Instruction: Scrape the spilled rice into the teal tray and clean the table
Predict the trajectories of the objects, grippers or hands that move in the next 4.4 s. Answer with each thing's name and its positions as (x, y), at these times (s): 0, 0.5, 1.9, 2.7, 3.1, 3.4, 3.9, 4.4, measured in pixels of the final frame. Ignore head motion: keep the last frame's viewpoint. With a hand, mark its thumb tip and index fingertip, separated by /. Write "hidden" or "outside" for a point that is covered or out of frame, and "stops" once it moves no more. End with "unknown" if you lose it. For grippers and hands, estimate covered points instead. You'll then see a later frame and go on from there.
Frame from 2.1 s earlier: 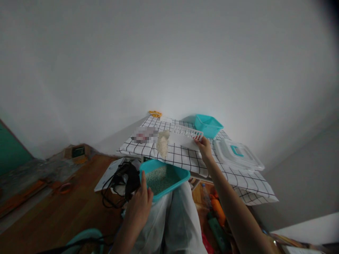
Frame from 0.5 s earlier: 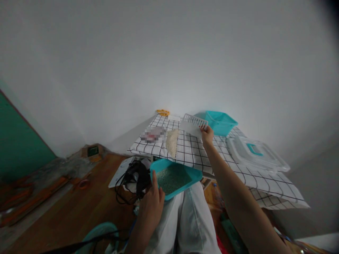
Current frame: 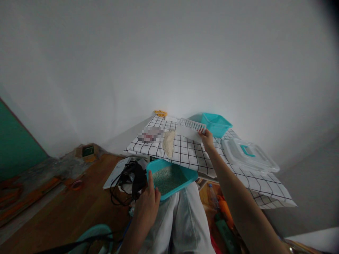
white slotted plastic scraper: (190, 130) (191, 132) (193, 149) (188, 148) (189, 146) (186, 149) (182, 144) (187, 148)
right hand: (198, 130)/(199, 127) (200, 133)/(199, 130) (206, 150)/(205, 148) (200, 148)/(199, 149) (201, 147)/(199, 147) (197, 148)/(196, 148) (194, 146)/(193, 145) (199, 149)/(198, 148)

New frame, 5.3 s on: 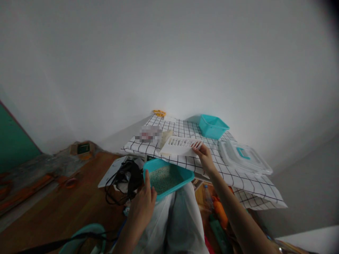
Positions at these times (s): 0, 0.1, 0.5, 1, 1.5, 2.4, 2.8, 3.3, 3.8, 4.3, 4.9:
white slotted plastic scraper: (181, 146) (181, 147) (186, 148) (179, 144) (185, 149) (192, 151) (193, 148) (191, 144) (187, 149) (180, 142) (182, 150)
right hand: (192, 148)/(191, 147) (193, 148)/(192, 147) (198, 149)/(197, 148) (191, 146)/(190, 145) (197, 150)/(196, 149) (204, 153)/(204, 152) (204, 151)/(203, 149) (202, 148)/(202, 147) (200, 151)/(199, 150) (191, 144)/(191, 144) (194, 150)/(193, 149)

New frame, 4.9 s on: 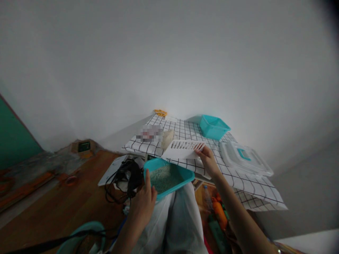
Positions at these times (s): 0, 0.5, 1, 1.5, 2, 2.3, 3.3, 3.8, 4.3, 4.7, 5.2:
white slotted plastic scraper: (183, 150) (198, 137) (188, 140) (188, 146) (190, 151) (191, 151) (186, 149) (185, 147) (184, 143) (183, 143) (186, 140)
right hand: (195, 150)/(193, 149) (204, 141)/(204, 140) (199, 143)/(199, 141) (200, 147)/(199, 146) (203, 152)/(201, 149) (203, 151)/(202, 148) (198, 149)/(196, 146) (197, 148)/(196, 146) (196, 144)/(195, 143) stops

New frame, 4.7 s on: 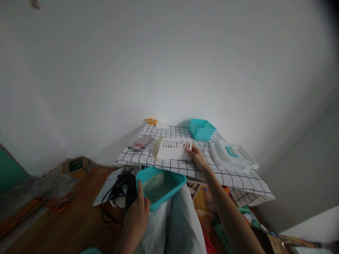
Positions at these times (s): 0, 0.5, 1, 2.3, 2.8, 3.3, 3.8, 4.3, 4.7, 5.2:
white slotted plastic scraper: (174, 149) (177, 146) (176, 149) hidden (180, 149) (183, 145) (182, 145) (178, 149) stops

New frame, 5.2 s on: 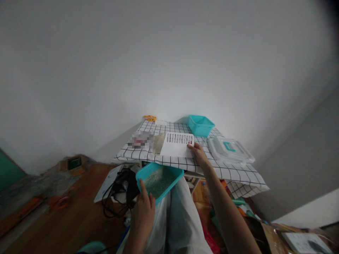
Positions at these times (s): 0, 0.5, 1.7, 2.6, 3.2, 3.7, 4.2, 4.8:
white slotted plastic scraper: (177, 145) (178, 143) (186, 137) (177, 144) (179, 145) (176, 144) (175, 148) (174, 145)
right hand: (187, 146)/(185, 143) (187, 145)/(185, 143) (193, 140)/(192, 138) (188, 143)/(186, 143) (189, 142)/(187, 142) (186, 145)/(185, 143) (185, 148)/(184, 145) (185, 147)/(183, 144)

